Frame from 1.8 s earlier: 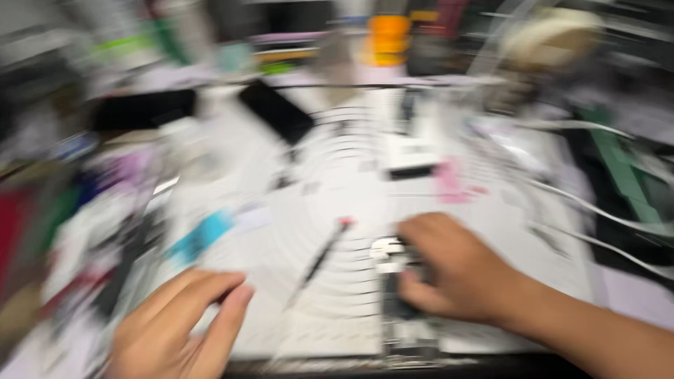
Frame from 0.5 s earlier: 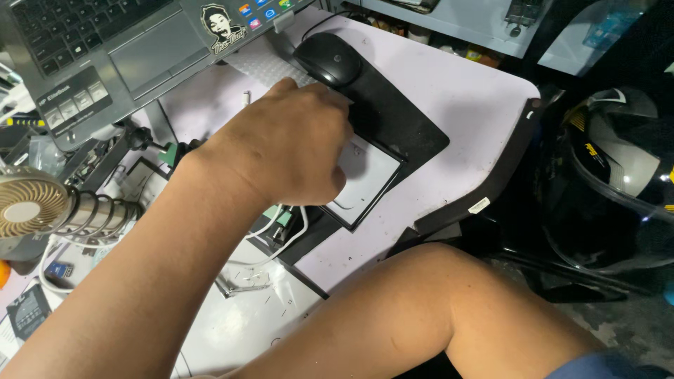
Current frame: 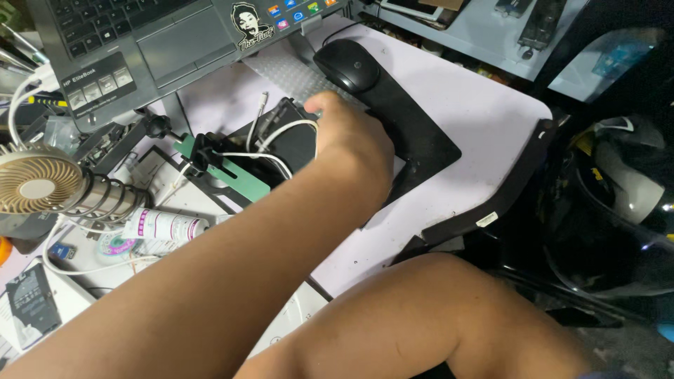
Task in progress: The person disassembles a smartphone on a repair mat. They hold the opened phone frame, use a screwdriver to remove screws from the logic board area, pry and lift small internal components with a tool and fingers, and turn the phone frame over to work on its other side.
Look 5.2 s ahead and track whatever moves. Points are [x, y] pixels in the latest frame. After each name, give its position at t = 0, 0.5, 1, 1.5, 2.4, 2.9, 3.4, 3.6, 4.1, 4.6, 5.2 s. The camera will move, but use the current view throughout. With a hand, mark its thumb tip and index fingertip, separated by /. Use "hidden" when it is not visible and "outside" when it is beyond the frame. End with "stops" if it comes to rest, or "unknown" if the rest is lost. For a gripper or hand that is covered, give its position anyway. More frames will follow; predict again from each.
A15 logic board: hidden hidden hidden [364, 172] outside outside outside outside outside outside outside
left hand: [347, 186]/[349, 162] [360, 165]/[359, 152] [385, 155]/[385, 154] [338, 145]/[333, 142] outside outside outside outside outside outside outside

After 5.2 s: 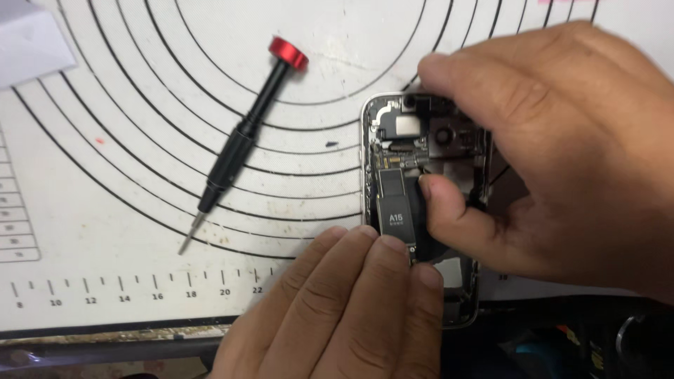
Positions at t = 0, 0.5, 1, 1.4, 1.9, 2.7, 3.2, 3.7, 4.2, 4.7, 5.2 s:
left hand: [431, 269]/[403, 264] [430, 264]/[408, 254] [421, 265]/[391, 244] [416, 266]/[386, 247] [410, 265]/[386, 243] [407, 265]/[386, 250] [411, 264]/[385, 254] [403, 276]/[385, 266] [421, 283]/[411, 272] [428, 288]/[422, 275] [419, 286]/[410, 275]
right hand: [429, 173]/[435, 73] [428, 178]/[435, 79] [423, 181]/[436, 84] [433, 183]/[436, 81] [431, 178]/[434, 81] [428, 175]/[428, 76] [433, 177]/[423, 74] [435, 178]/[421, 69] [443, 171]/[423, 72] [445, 161]/[430, 76] [450, 143]/[433, 75]

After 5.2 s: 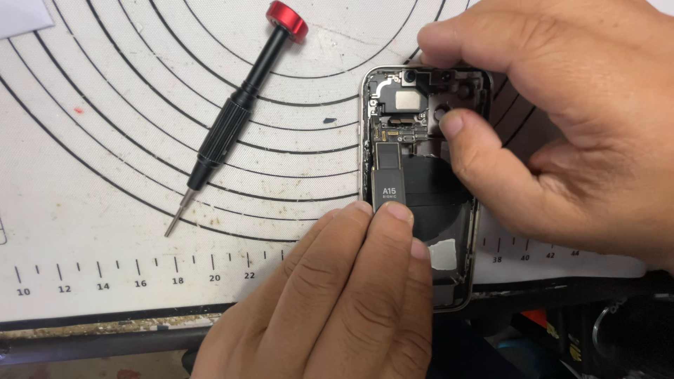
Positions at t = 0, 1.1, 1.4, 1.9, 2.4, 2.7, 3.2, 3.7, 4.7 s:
opened smartphone frame: [423, 189] [400, 183] [407, 189] [418, 184] [420, 156] [427, 152] [439, 158] [440, 169] [430, 160]
black screwdriver with red cap: [232, 118] [232, 118] [232, 118] [229, 123] [132, 159] [359, 205] [369, 214] [379, 222] [277, 173]
A15 logic board: [389, 192] [375, 193] [374, 192] [378, 173] stops
left hand: [426, 251]/[417, 240] [407, 257]/[391, 247] [397, 267]/[385, 252] [235, 183]/[194, 110] [221, 156]/outside [374, 180]/[372, 167] [449, 139]/[457, 112] [407, 148]/[413, 134] [334, 159]/[306, 103]
right hand: [452, 114]/[437, 43] [404, 109]/[398, 50] [402, 107]/[399, 51] [414, 101]/[409, 47] [413, 93]/[401, 42] [407, 91]/[397, 47] [417, 93]/[409, 52] [416, 107]/[432, 96] [411, 102]/[404, 56]

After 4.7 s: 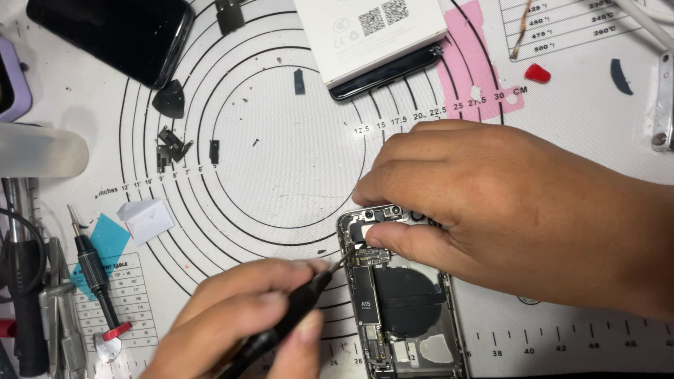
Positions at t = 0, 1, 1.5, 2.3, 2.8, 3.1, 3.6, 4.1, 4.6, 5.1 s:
black screwdriver with red cap: [276, 326] [231, 274] [239, 272] [249, 278] [260, 280] [260, 279] [258, 278] [251, 278] stops
left hand: [316, 310]/[278, 286] [251, 293]/[262, 259] [253, 286]/[264, 257] [268, 291]/[279, 264] [277, 295]/[286, 263] [277, 296]/[290, 263] [273, 295]/[287, 263] [270, 294]/[284, 263] stops
right hand: [375, 250]/[370, 207] [382, 238]/[375, 197] [378, 240]/[375, 201] [382, 241]/[378, 202] [382, 241]/[377, 202] [388, 243]/[377, 202] [423, 267]/[409, 234] [410, 265]/[406, 240] [399, 262]/[404, 238] [399, 257]/[397, 236]

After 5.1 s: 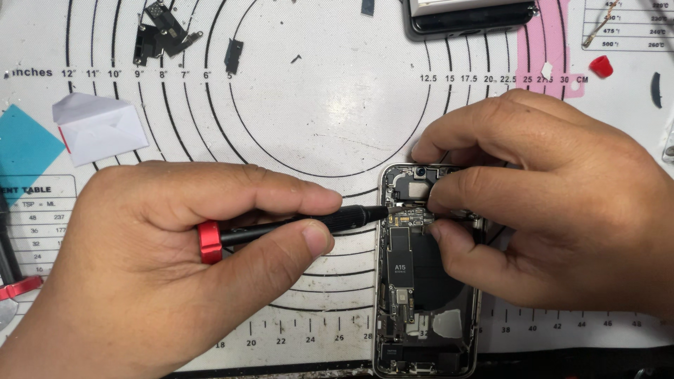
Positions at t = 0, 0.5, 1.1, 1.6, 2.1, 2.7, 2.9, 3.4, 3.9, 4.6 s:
opened smartphone frame: [430, 272] [427, 272] [422, 271] [420, 271] [419, 271] [419, 271] [420, 271] [417, 269] [415, 267] [406, 266]
black screwdriver with red cap: [301, 226] [298, 227] [293, 229] [248, 230] [282, 202] [282, 186] [280, 186] [287, 198] [291, 197] [285, 196]
left hand: [319, 247]/[332, 215] [317, 249]/[331, 218] [310, 247]/[323, 217] [270, 244]/[281, 209] [298, 222]/[309, 196] [289, 197]/[304, 179] [284, 189]/[301, 179] [281, 200]/[311, 192] [288, 202]/[306, 192] [275, 203]/[292, 188]
right hand: [438, 226]/[444, 204] [431, 228]/[441, 200] [426, 223]/[444, 207] [428, 220]/[445, 210] [425, 225]/[450, 213] [425, 229]/[446, 217] [426, 231]/[450, 219] [424, 240]/[438, 222] [420, 236]/[435, 220] [423, 219]/[437, 204]

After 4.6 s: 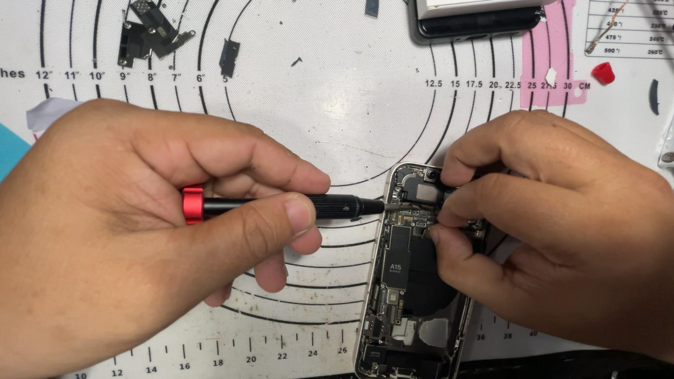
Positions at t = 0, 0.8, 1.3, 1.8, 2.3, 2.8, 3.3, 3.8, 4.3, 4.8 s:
opened smartphone frame: [423, 276] [421, 277] [430, 292] [424, 285] [417, 278] [418, 283] [424, 285] [422, 283] [439, 294] [427, 305]
black screwdriver with red cap: [300, 206] [128, 185] [288, 259] stops
A15 logic board: [396, 267] [396, 267] [396, 267] [399, 271] [389, 263] [389, 269] [399, 271] [394, 271] [420, 276] [454, 285]
left hand: [293, 216]/[308, 199] [152, 208]/[138, 149] [410, 365]/[356, 327] [404, 308]/[388, 295] [395, 298]/[383, 300] [377, 300]/[369, 305] [389, 300]/[382, 302] [377, 296]/[359, 309] [400, 310]/[392, 299] [408, 321]/[406, 283]
right hand: [438, 229]/[454, 214] [443, 230]/[453, 214] [441, 241]/[455, 222] [445, 245]/[459, 229] [441, 244]/[455, 220] [472, 280]/[446, 189] [488, 285]/[442, 170] [484, 281]/[434, 171] [509, 293]/[435, 190] [506, 365]/[501, 243]

